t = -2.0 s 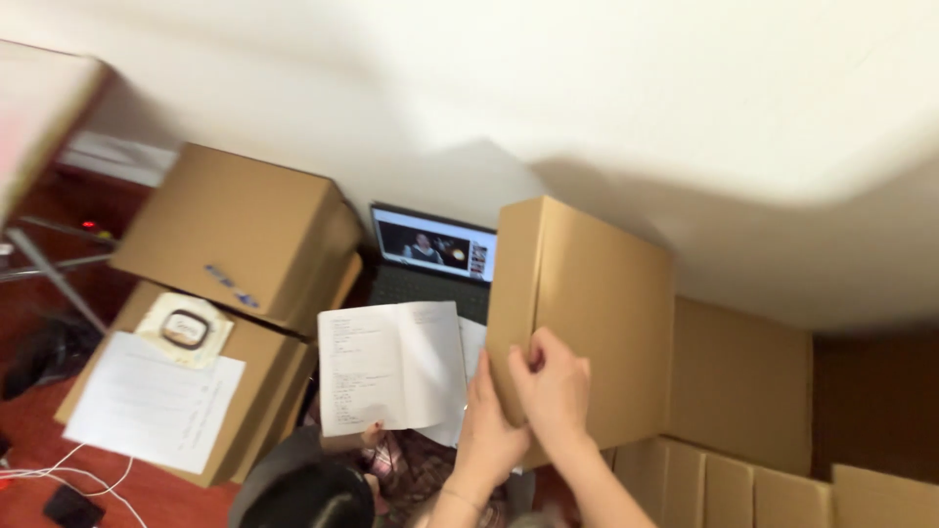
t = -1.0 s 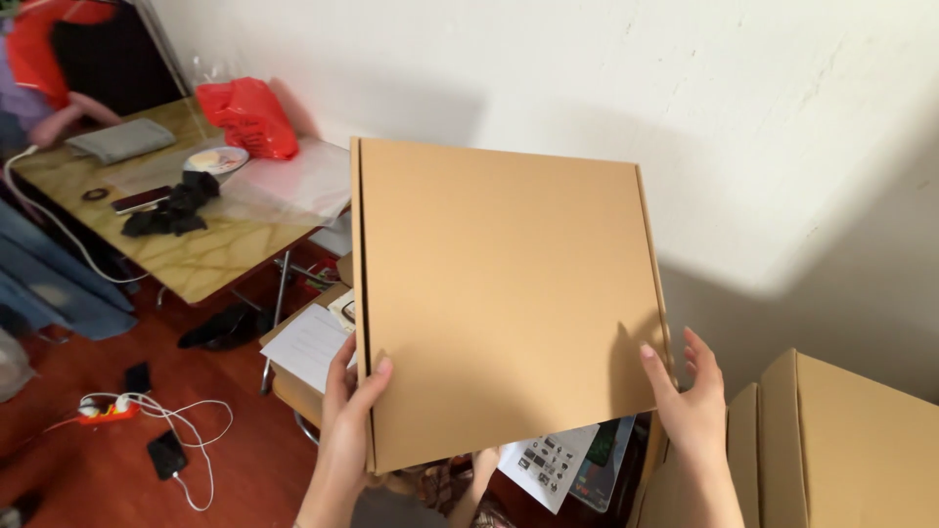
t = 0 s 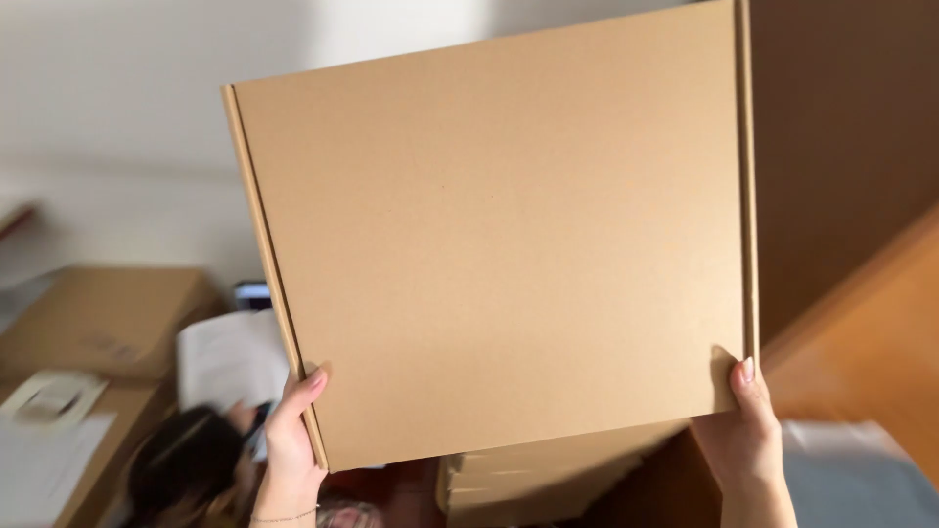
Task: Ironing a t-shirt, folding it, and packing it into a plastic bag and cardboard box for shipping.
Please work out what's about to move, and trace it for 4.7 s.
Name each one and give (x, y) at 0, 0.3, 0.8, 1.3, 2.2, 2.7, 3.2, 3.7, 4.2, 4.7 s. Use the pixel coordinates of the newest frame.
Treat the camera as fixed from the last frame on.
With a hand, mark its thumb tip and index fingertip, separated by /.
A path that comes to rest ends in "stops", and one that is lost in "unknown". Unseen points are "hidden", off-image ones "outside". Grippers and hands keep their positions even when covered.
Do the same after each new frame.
brown cardboard mailer box: (506, 235) (671, 289) outside outside outside outside outside outside stops
folded dark shirt in clear plastic bag: (851, 477) (851, 477) (851, 477) (851, 477) (851, 477) (851, 477) (851, 477) (851, 477) (917, 464) (936, 447)
left hand: (319, 377)/(316, 391) (430, 343)/(449, 324) (719, 513)/(738, 487) outside outside outside outside (892, 462)/(898, 455) (785, 420)/(783, 394) (784, 410)/(782, 388)
right hand: (740, 364)/(703, 335) outside outside outside outside outside outside outside outside outside

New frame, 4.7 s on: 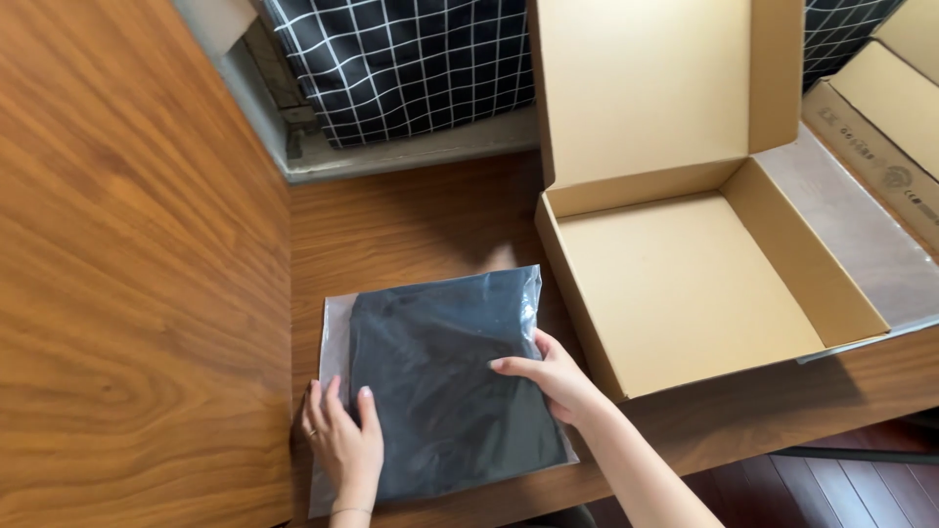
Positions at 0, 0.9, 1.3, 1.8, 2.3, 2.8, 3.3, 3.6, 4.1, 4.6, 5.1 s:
brown cardboard mailer box: (690, 264) (690, 264) (690, 264) (690, 264) (658, 251) (610, 240) (621, 268) (606, 281) (605, 275) (707, 236) (694, 192)
folded dark shirt in clear plastic bag: (440, 384) (725, 276) (688, 283) (733, 262) (733, 262) (733, 262) hidden hidden hidden hidden hidden
left hand: (363, 394)/(336, 379) (602, 259)/(613, 262) (598, 298)/(570, 278) (583, 143)/(552, 127) (565, 122)/(531, 107) (497, 225)/(489, 218) (555, 423)/(572, 392) (532, 381)/(512, 378) (529, 377)/(520, 357) (547, 327)/(538, 308) (541, 202)/(545, 255)
right hand: (494, 367)/(496, 339) (800, 235)/(791, 212) (736, 267)/(750, 231) (849, 280)/(853, 250) (805, 279)/(794, 252) (730, 243)/(722, 231) (817, 240)/(793, 258) (761, 300)/(758, 292) (774, 285)/(744, 297) outside/(911, 143) (904, 107)/(868, 94)

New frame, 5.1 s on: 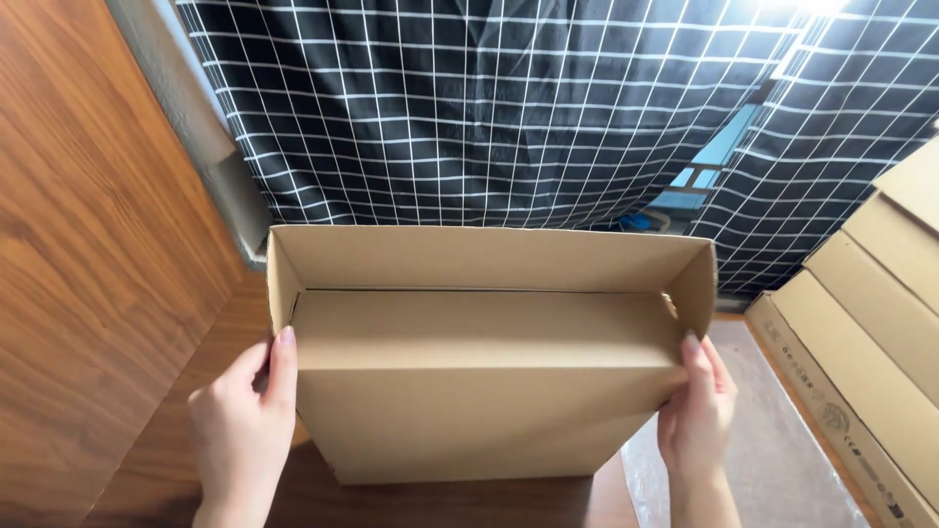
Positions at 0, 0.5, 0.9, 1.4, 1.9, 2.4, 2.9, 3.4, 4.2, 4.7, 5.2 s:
brown cardboard mailer box: (484, 367) (485, 363) (482, 373) (487, 412) (463, 524) outside outside outside hidden outside hidden
left hand: (286, 338)/(284, 387) (288, 336)/(277, 307) (236, 339)/(309, 314) (277, 440)/(266, 347) outside outside outside unknown
right hand: (689, 338)/(673, 316) (712, 304)/(696, 296) (737, 313)/(659, 314) (736, 431)/(737, 370) outside outside outside outside outside outside unknown

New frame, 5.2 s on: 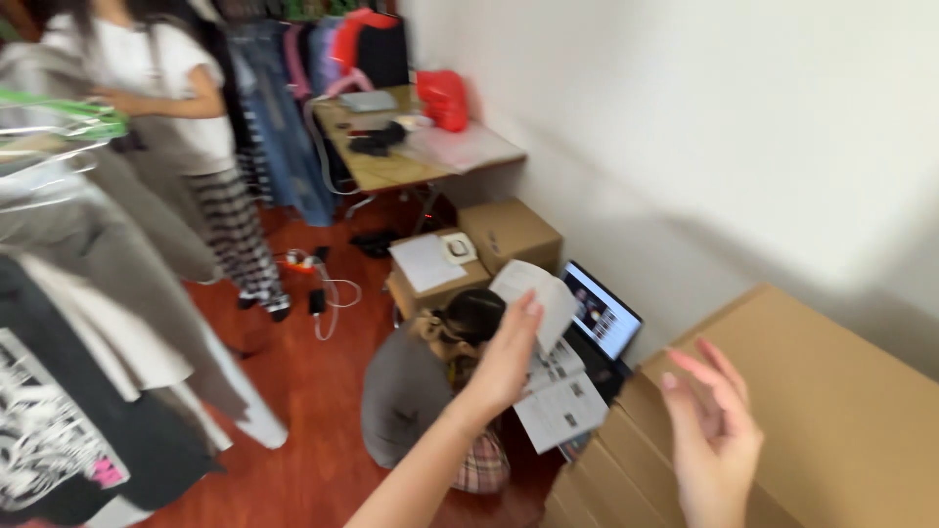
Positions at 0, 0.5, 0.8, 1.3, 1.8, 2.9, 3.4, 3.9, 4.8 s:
dark t-shirt with playing card print: (59, 418) (59, 418) (59, 418) (59, 418) (59, 418) (59, 418) (59, 418) (59, 418) (123, 330)
left hand: (533, 304)/(535, 288) (189, 342)/(229, 306) outside outside outside outside (19, 481)/(22, 466) outside (81, 184)/(94, 215)
right hand: (669, 383)/(676, 358) (403, 310)/(393, 307) (218, 335)/(210, 339) outside outside outside (48, 391)/(99, 401) outside outside

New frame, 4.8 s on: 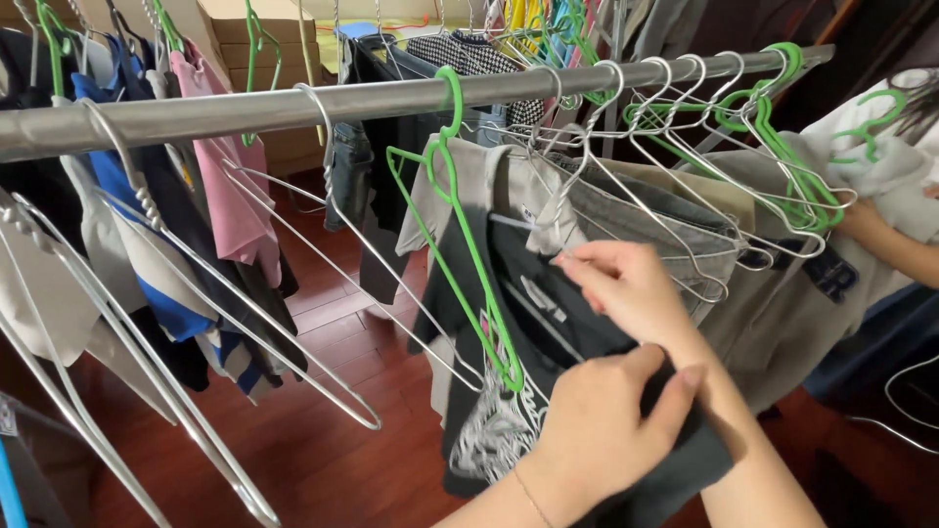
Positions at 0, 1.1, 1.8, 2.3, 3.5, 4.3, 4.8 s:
dark t-shirt with playing card print: (543, 374) (507, 436) (514, 484) (547, 486) (517, 503) outside outside
silver wire hanger: (540, 235) (527, 219) (533, 230) (533, 230) (533, 230) hidden hidden
left hand: (695, 374)/(652, 396) (526, 364)/(501, 397) (549, 403)/(527, 438) (526, 440)/(533, 434) outside unknown
right hand: (564, 261)/(556, 278) (503, 188)/(501, 197) (555, 469)/(563, 468) (584, 439)/(582, 436) (599, 439)/(607, 441) (480, 494)/(454, 463) outside

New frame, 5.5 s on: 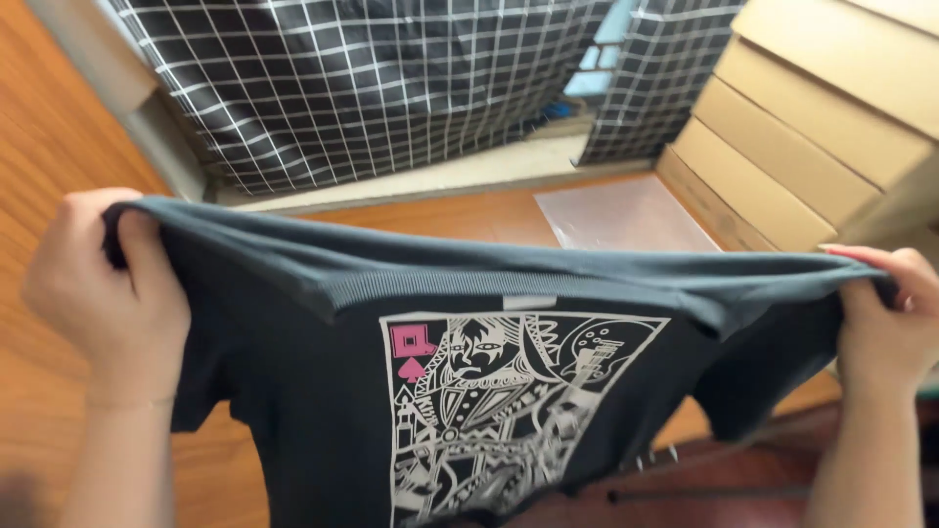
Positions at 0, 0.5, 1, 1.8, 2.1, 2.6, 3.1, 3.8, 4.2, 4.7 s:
dark t-shirt with playing card print: (484, 396) (499, 246) (480, 268) (474, 283) (480, 284) (480, 319) (481, 293) (463, 299) stops
left hand: (128, 208)/(139, 207) (288, 133)/(281, 147) (346, 228)/(334, 234) (274, 345)/(250, 295) (270, 324)/(260, 299) (238, 299)/(243, 314) (261, 284)/(252, 290) (362, 257)/(344, 239) (272, 272)/(240, 258) (428, 370)/(414, 331)
right hand: (836, 264)/(836, 248) (634, 121)/(636, 113) (561, 203)/(575, 212) (644, 226)/(658, 231) (616, 244)/(658, 212) (633, 251)/(674, 214) (478, 349)/(485, 315) (474, 343)/(476, 318) stops

